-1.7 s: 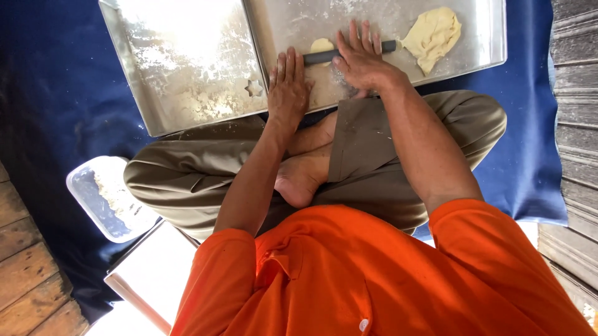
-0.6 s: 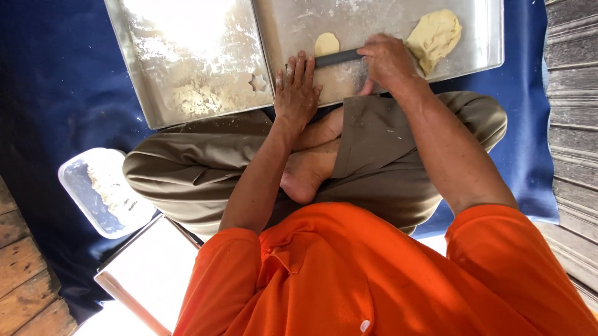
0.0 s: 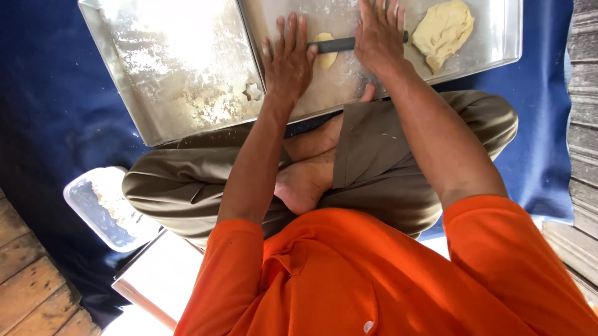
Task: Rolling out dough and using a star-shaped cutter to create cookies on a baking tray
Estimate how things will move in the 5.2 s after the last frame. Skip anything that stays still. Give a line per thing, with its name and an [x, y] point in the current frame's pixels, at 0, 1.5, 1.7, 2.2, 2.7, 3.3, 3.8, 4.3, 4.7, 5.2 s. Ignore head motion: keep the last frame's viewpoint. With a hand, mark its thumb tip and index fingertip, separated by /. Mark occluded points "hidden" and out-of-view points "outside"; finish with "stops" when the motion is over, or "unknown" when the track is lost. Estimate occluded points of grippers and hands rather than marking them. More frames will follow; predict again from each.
dark gray rolling pin: [348, 44] [347, 48] [347, 42] [345, 40] [338, 74] [344, 59] [344, 55] [340, 58] [340, 49] [343, 42]
small flat piece of cookie dough: [324, 50] [324, 50] [324, 50] [324, 50] [322, 79] [325, 63] [325, 52] stops
left hand: [315, 49]/[302, 21] [316, 47]/[304, 18] [314, 23]/outside [313, 27]/outside [308, 86]/[301, 52] [314, 70]/[311, 53] [318, 65]/[322, 50] [317, 72]/[315, 41] [315, 47]/[306, 18] [316, 27]/[304, 1]
right hand: [359, 26]/outside [354, 21]/outside outside outside [348, 48]/[363, 16] [347, 15]/outside [344, 21]/outside [342, 33]/outside [346, 16]/outside [347, 1]/outside

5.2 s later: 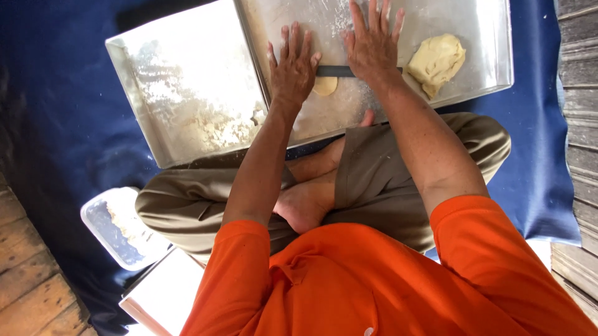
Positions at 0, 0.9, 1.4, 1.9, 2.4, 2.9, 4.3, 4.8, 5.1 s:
dark gray rolling pin: [344, 71] [344, 95] stops
small flat piece of cookie dough: [325, 83] [325, 83] [330, 80] [329, 83] [322, 68] [247, 90] [220, 91] stops
metal star-shaped cookie cutter: [258, 117] [258, 117] [258, 117] [258, 117] [258, 117] [258, 117] [233, 110] [209, 92] [211, 92]
left hand: [319, 57]/[307, 34] [307, 88]/[308, 72] [319, 63]/[319, 65] [320, 70]/[323, 71] [317, 80]/[317, 75] [245, 91]/[241, 82] [202, 106]/[200, 95] [210, 96]/[208, 90] [208, 98]/[209, 94]
right hand: [348, 33]/[353, 2] [343, 75]/[338, 62] [339, 67]/[334, 62] [335, 73]/[333, 69] [333, 63]/[326, 56] [324, 75]/[319, 62] [242, 111]/[227, 99] [220, 100]/[197, 68] [222, 102]/[204, 66]

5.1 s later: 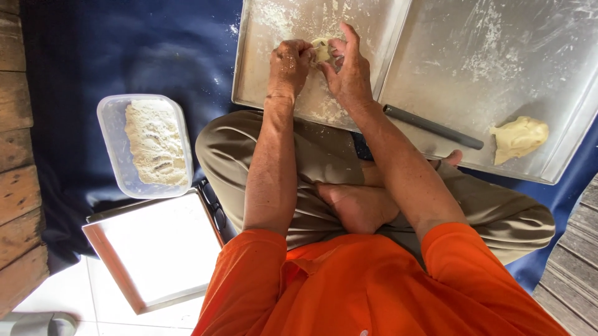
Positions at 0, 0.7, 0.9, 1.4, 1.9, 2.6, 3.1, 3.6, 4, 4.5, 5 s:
left hand: [308, 52]/[311, 49] [310, 46]/[308, 51] [314, 46]/[309, 54] [315, 51]/[306, 55] [314, 54]/[309, 50] [321, 65]/[322, 53] [319, 68]/[317, 45] [330, 54]/[324, 66] [312, 56]/[312, 61] stops
right hand: [321, 66]/[345, 24] [340, 48]/[346, 35] [338, 50]/[347, 51] [334, 54]/[349, 56] [336, 51]/[344, 50] [334, 55]/[330, 51] [337, 53]/[328, 49] [334, 62]/[329, 49] [335, 59]/[329, 52] [339, 64]/[324, 49] [334, 64]/[324, 57]

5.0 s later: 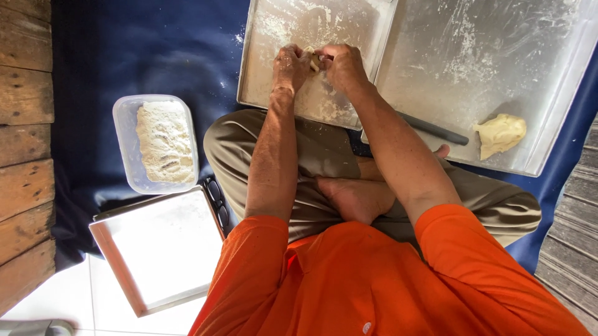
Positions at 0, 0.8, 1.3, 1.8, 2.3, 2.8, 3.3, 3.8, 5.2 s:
small flat piece of cookie dough: [315, 62] [312, 58] [307, 59] [313, 58] [323, 61] [320, 66] [322, 61] hidden [332, 60]
metal star-shaped cookie cutter: [317, 61] [312, 58] [307, 59] [313, 58] [325, 61] [324, 67] [322, 61] [330, 60] [333, 59]
left hand: [307, 55]/[305, 64] [302, 67]/[298, 44] [302, 70]/[294, 64] [298, 79]/[291, 68] [301, 62]/[300, 54] [312, 62]/[313, 62] [312, 57]/[316, 57] [320, 60]/[322, 61] [327, 56]/[330, 52]
right hand: [327, 64]/[317, 57] [322, 63]/[315, 48] [320, 67]/[306, 42] [316, 68]/[311, 48] [325, 71]/[323, 51] [316, 71]/[320, 55] [325, 57]/[330, 41] [324, 67]/[323, 49] [345, 49]/[331, 50]

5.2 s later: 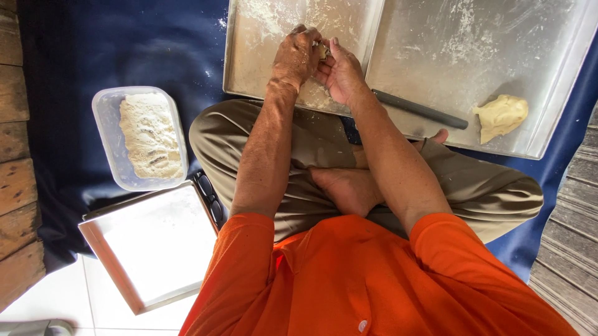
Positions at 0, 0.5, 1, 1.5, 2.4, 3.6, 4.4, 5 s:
small flat piece of cookie dough: [321, 51] [320, 49] [323, 46] [377, 24] outside outside hidden hidden
metal star-shaped cookie cutter: [322, 50] [319, 46] [321, 32] outside outside [361, 29] [337, 82] [274, 72]
left hand: [316, 47]/[319, 43] [316, 44]/[320, 41] [309, 32]/[314, 25] [304, 27]/[305, 19] [309, 28]/[311, 18] [306, 40]/[306, 38] [248, 34]/[248, 33] [240, 46]/[242, 40]
right hand: [334, 39]/[319, 41] [335, 38]/[322, 42] [332, 45]/[326, 34] [380, 30]/[380, 15] outside [434, 48]/[446, 30] [444, 141]/[468, 146] [463, 139]/[470, 134]

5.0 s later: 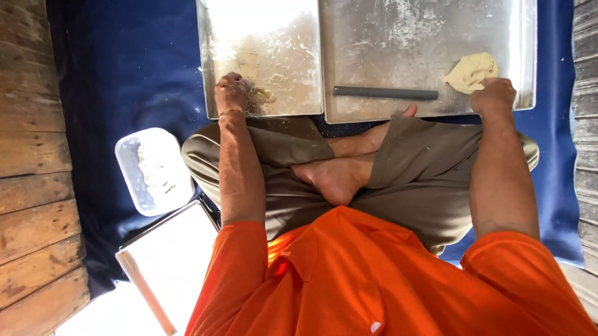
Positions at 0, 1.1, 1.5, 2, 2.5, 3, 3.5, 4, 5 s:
metal star-shaped cookie cutter: [245, 86] hidden hidden hidden hidden [263, 103] stops
floury dough trimmings: [262, 95] [262, 95] [262, 95] [262, 95] [262, 95] [262, 95] [262, 95] [262, 95] [340, 88]
small ragged chunk of dough: hidden hidden hidden hidden hidden hidden hidden [468, 53] [347, 87]
left hand: [240, 82]/[241, 77] [255, 85]/[255, 52] [250, 50]/[227, 33] [262, 73]/[255, 77] [243, 80]/[242, 71] [375, 99]/[377, 89] [460, 92]/[464, 89] [396, 91]/[409, 68] [336, 84]/[339, 72]
right hand: [482, 98]/[489, 91] [482, 102]/[475, 91] [482, 97]/[476, 90] [473, 85]/[490, 91] [460, 96]/[471, 91] [474, 93]/[475, 89] [470, 90]/[472, 90] [459, 58]/[469, 35] [361, 83]/[358, 76]

